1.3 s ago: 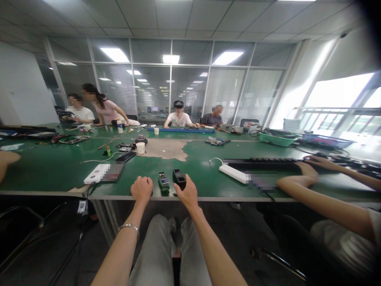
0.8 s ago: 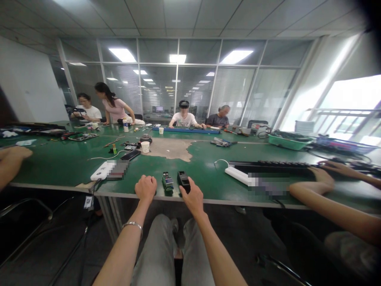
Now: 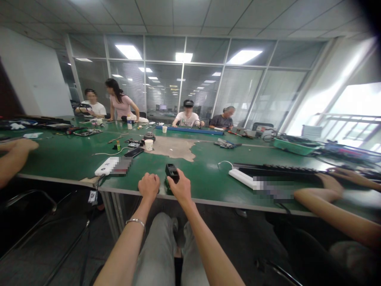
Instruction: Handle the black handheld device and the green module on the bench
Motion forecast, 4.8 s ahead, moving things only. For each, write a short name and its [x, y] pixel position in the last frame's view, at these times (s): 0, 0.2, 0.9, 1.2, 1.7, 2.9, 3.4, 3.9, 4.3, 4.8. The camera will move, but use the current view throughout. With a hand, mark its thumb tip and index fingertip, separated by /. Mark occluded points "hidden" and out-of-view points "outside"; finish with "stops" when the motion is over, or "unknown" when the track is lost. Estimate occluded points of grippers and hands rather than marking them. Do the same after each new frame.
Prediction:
black handheld device casing: [172, 172] [171, 175] [172, 178] [171, 178] [182, 166] [189, 179] [189, 176] [176, 172] [172, 174] [171, 178]
right hand: [170, 177]/[176, 169] [169, 179]/[175, 171] [169, 184]/[178, 174] [170, 183]/[176, 176] [181, 170]/[187, 164] [187, 183]/[196, 176] [188, 180]/[194, 174] [175, 176]/[180, 170] [171, 178]/[175, 173] [171, 186]/[176, 176]

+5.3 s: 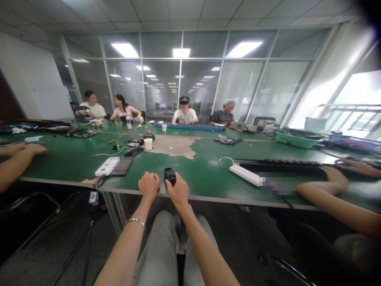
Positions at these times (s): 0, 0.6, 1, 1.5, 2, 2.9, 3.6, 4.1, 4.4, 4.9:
black handheld device casing: [170, 176] [185, 169] [186, 176] [186, 177] [187, 176] [171, 172] [170, 177] [170, 176] [172, 169] [187, 172]
right hand: [169, 180]/[174, 173] [184, 173]/[191, 167] [185, 180]/[192, 174] [184, 182]/[194, 174] [187, 180]/[193, 173] [169, 176]/[174, 172] [168, 184]/[178, 174] [169, 181]/[174, 178] [170, 173]/[176, 170] [185, 176]/[191, 171]

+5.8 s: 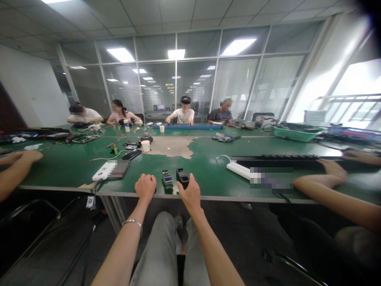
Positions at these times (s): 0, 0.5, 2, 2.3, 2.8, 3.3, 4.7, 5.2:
black handheld device casing: [183, 178] [183, 177] [165, 174] [165, 178] [166, 178] [164, 177] [184, 178] [184, 178]
right hand: [180, 182]/[191, 173] [182, 182]/[187, 176] [164, 178]/[169, 175] [164, 184]/[169, 178] [164, 183]/[172, 174] [163, 181]/[169, 179] [182, 182]/[190, 176] [183, 182]/[191, 177]

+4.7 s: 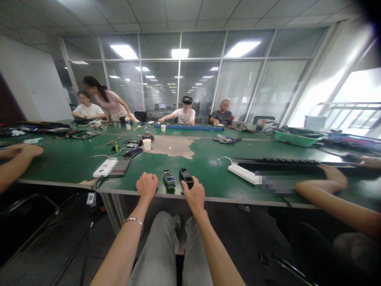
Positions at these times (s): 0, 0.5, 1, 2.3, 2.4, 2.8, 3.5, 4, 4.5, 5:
black handheld device casing: [186, 178] [187, 178] [174, 168] [168, 178] [168, 178] [170, 169] [185, 177] [186, 178] [184, 174] [170, 171]
right hand: [185, 182]/[192, 177] [186, 183]/[194, 177] [174, 172]/[179, 168] [165, 183]/[177, 174] [166, 183]/[176, 175] [169, 173]/[176, 168] [184, 180]/[192, 176] [184, 181]/[194, 176] [184, 178]/[189, 174] [169, 174]/[173, 172]

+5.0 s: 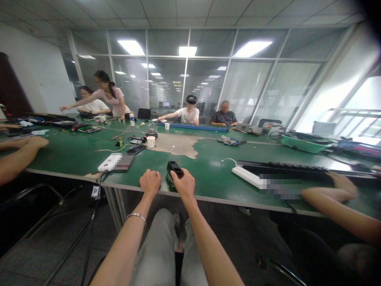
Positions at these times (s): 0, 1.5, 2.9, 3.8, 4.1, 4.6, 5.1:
black handheld device casing: [175, 169] [173, 176] [189, 176] [186, 170] [178, 168] [173, 171] [172, 176]
right hand: [174, 171]/[179, 170] [172, 179]/[176, 178] [188, 180]/[196, 176] [186, 174]/[191, 172] [178, 170]/[182, 170] [172, 173]/[178, 173] [171, 181]/[178, 178]

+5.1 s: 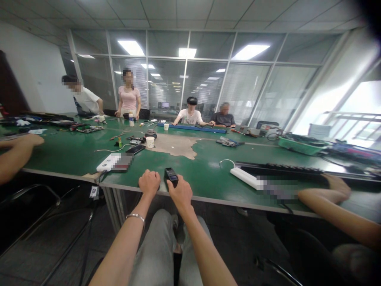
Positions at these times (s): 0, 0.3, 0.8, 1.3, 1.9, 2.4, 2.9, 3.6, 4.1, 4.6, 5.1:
black handheld device casing: [171, 176] [172, 176] [172, 176] [174, 166] [186, 169] [187, 175] [187, 176] [187, 174] [174, 169] [171, 173] [172, 177]
right hand: [170, 181]/[177, 178] [169, 181]/[179, 174] [171, 180]/[176, 178] [174, 169]/[179, 167] [186, 172]/[191, 171] [186, 179]/[193, 176] [187, 180]/[197, 174] [187, 177]/[193, 175] [174, 171]/[180, 169] [171, 175]/[177, 173] [170, 184]/[179, 176]

